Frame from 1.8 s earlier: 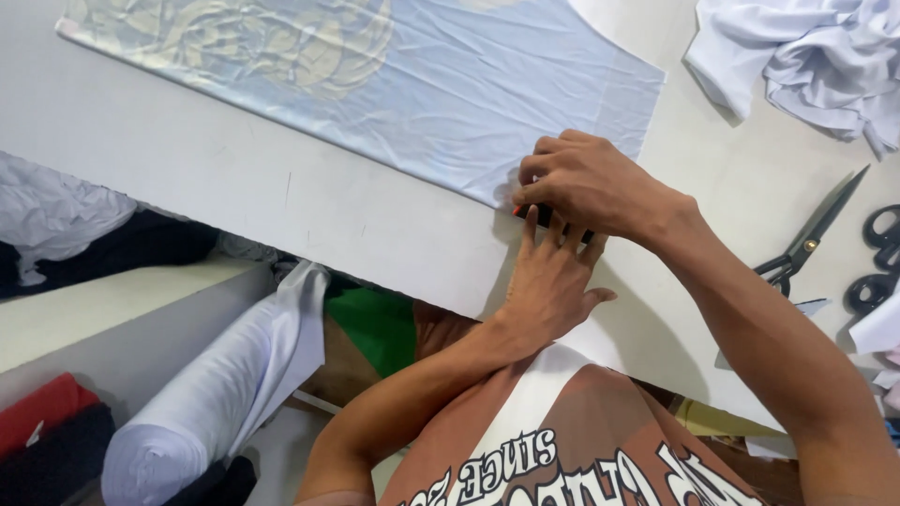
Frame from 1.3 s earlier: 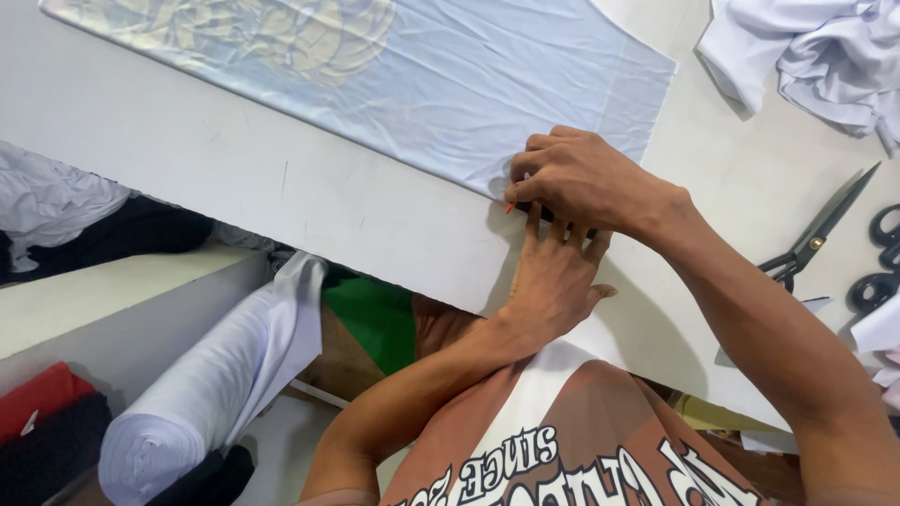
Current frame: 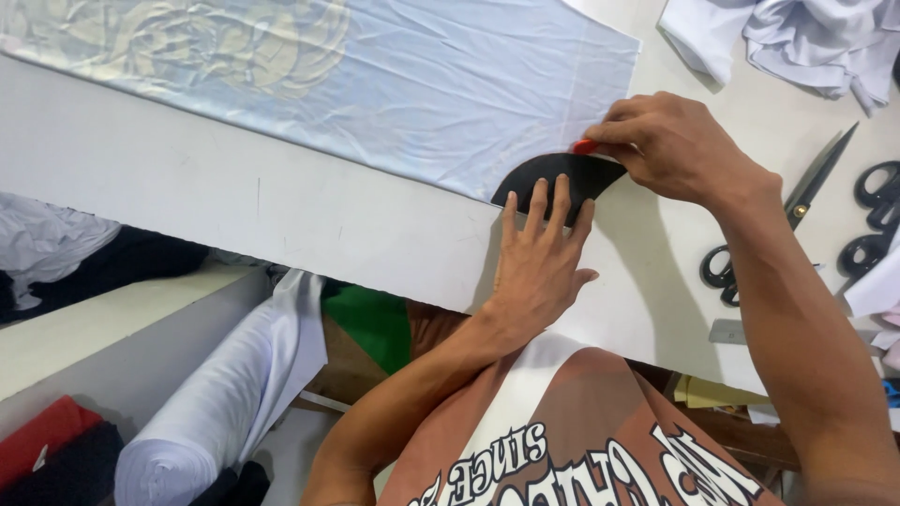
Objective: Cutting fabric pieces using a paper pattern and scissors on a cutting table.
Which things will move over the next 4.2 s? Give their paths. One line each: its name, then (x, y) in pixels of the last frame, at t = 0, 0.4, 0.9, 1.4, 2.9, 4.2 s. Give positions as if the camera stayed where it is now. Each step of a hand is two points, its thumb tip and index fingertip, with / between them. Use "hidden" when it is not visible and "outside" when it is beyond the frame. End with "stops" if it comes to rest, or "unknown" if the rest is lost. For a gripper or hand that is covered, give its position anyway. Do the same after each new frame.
orange tailor's chalk: (582, 146) (671, 166) (674, 216) (652, 194) (644, 247) (654, 304)
black curved template: (557, 181) (558, 180) (558, 177) (560, 186) (581, 209) (638, 256)
left hand: (590, 273)/(586, 203) (590, 271)/(586, 202) (596, 286)/(600, 223) (558, 343)/(562, 328) (493, 291)/(503, 283) (469, 273)/(474, 272)
right hand: (598, 146)/(580, 143) (674, 173)/(665, 163) (657, 206)/(657, 212) (604, 198)/(638, 186) (593, 235)/(644, 228) (661, 281)/(675, 286)

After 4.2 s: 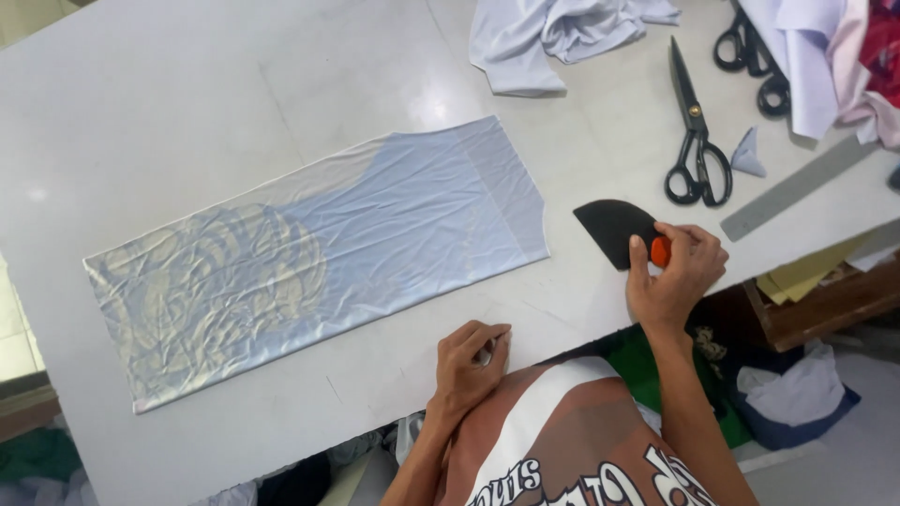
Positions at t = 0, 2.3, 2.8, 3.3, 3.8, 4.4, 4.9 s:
large black tailor's shears with brass pivot: (695, 117) (695, 117) (693, 117) (706, 125) (533, 359) (494, 350) (510, 344)
left hand: (504, 335)/(507, 332) (357, 357)/(361, 361) (350, 360)/(368, 397) (355, 358)/(370, 397) (400, 381)/(374, 405) (398, 392)/(376, 413) (405, 339)/(403, 304)
right hand: (639, 237)/(657, 230) outside (681, 179)/(698, 145) (720, 175)/(718, 131) (540, 419)/(547, 377) (490, 403)/(506, 371) (510, 402)/(522, 365)

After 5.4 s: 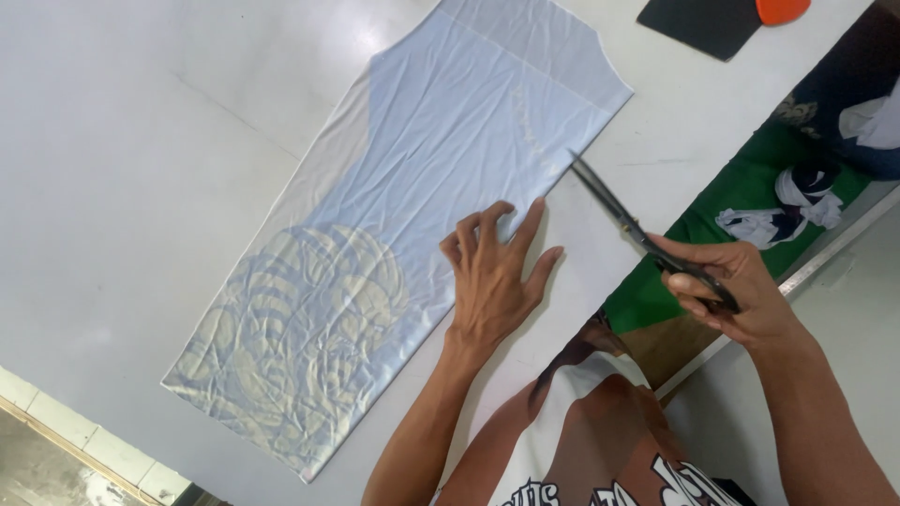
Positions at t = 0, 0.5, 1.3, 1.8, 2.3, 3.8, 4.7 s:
large black tailor's shears with brass pivot: (630, 225) (617, 221) (606, 221) (604, 223) (598, 221) (566, 195) (556, 175)
left hand: (559, 249)/(540, 207) (563, 216)/(547, 177) (568, 215)/(552, 183) (555, 214)/(552, 189) (551, 212)/(550, 189) (531, 202)/(534, 186) (516, 196)/(524, 185)
right hand: (672, 287)/(650, 241) (643, 280)/(633, 232) (623, 280)/(622, 235) (618, 286)/(621, 239) (603, 285)/(610, 234) (547, 257)/(570, 215) (528, 227)/(559, 190)

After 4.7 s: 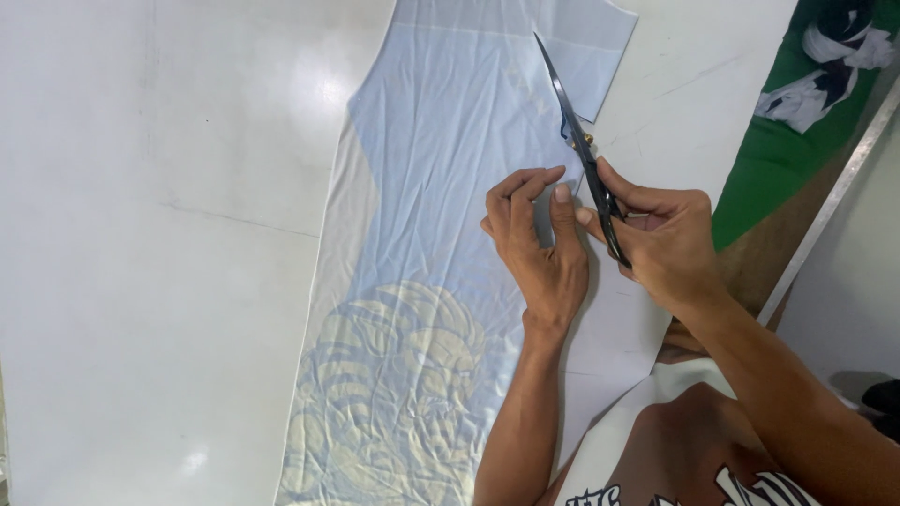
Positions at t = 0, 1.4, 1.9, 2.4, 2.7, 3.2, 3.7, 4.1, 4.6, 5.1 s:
large black tailor's shears with brass pivot: (581, 143) (555, 132) (549, 123) (543, 109) (539, 105) (542, 90) (540, 82) (654, 26) outside outside
light blue neckline fabric offcut: hidden hidden hidden hidden hidden hidden hidden (590, 36) (613, 28) (722, 113)
left hand: (555, 187)/(559, 172) (481, 212)/(511, 189) (480, 211)/(509, 188) (476, 211)/(505, 188) (474, 209)/(504, 189) (477, 207)/(507, 186) (505, 210)/(526, 185) (621, 233)/(611, 211) (756, 99)/(683, 40) (800, 159)/(780, 125)
right hand: (578, 213)/(595, 160) (541, 197)/(559, 154) (526, 183)/(549, 144) (522, 165)/(545, 130) (518, 163)/(543, 127) (517, 147)/(543, 112) (517, 140)/(542, 106) (619, 110)/(649, 53) outside outside

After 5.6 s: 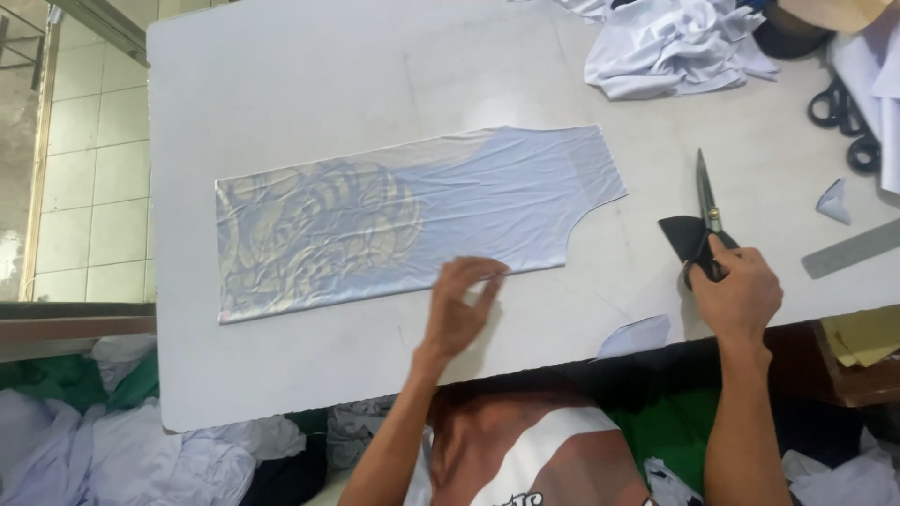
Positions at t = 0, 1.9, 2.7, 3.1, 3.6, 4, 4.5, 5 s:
brown paper pattern marked SF: hidden hidden (478, 124) (461, 183) (382, 141) (385, 201) (386, 202) (422, 156)
left hand: (500, 278)/(507, 272) (671, 203)/(649, 171) (453, 168)/(435, 147) (395, 184)/(373, 172) (378, 171)/(345, 153) (335, 212)/(312, 210) (318, 214)/(294, 218) (317, 215)/(289, 186)

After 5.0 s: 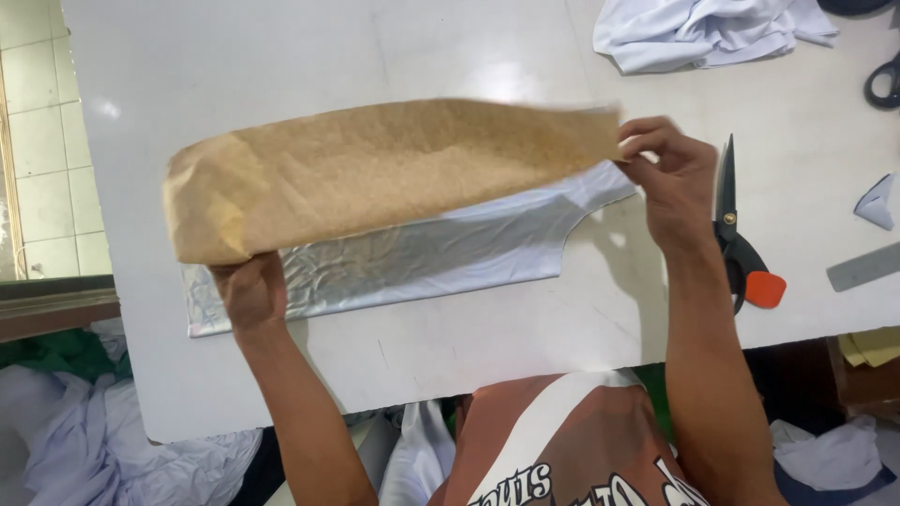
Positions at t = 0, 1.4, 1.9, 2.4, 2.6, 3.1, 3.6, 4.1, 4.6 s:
brown paper pattern marked SF: (387, 169) (400, 195) (398, 217) (401, 217) (402, 220) (401, 220) (405, 219) (424, 211) (466, 199)
left hand: (270, 237)/(233, 205) (267, 187)/(252, 157) (270, 224)/(255, 203) (274, 228)/(266, 210) (276, 228)/(264, 207) (277, 227)/(264, 204) (280, 224)/(265, 202) (283, 220)/(268, 196) (322, 214)/(311, 191)
right hand: (608, 154)/(619, 155) (567, 211)/(575, 208) (566, 210)/(571, 213) (566, 212)/(572, 212) (569, 211)/(572, 211) (569, 211)/(581, 214) (572, 209)/(584, 213) (599, 198)/(607, 205) (640, 190)/(645, 189)

